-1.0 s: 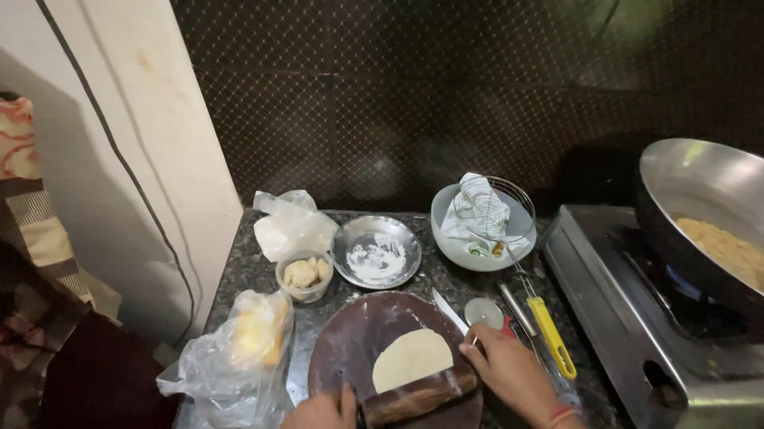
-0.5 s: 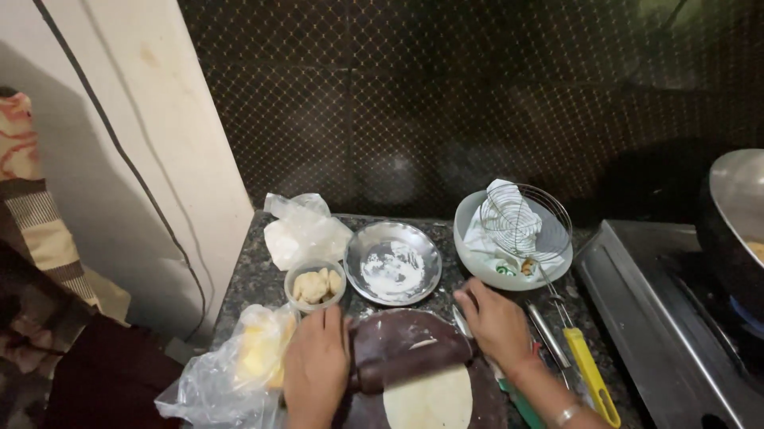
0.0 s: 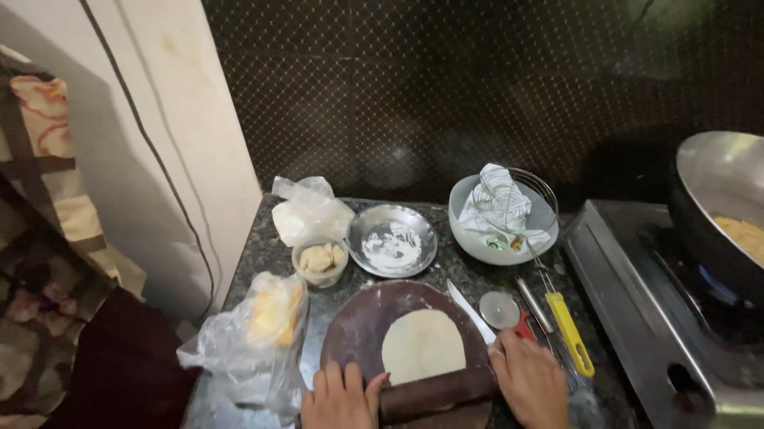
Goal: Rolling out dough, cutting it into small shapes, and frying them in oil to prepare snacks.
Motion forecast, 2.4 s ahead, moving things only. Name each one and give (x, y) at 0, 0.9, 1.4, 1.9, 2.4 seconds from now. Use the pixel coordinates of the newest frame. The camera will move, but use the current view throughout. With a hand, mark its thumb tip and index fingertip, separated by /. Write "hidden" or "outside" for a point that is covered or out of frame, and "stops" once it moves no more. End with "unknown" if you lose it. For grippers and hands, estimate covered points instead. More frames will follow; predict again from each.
dark wooden rolling pin: (437, 392) outside (419, 328) (421, 334) (430, 383)
flat round dough sheet: (424, 349) (427, 352) (421, 332) stops
left hand: (384, 376)/(353, 372) outside (363, 281)/(349, 294) (372, 298)/(358, 301) (372, 362)/(355, 371)
right hand: (492, 349)/(502, 345) (472, 344)/(475, 329) (476, 280)/(481, 284) (475, 297)/(485, 303) (488, 349)/(499, 353)

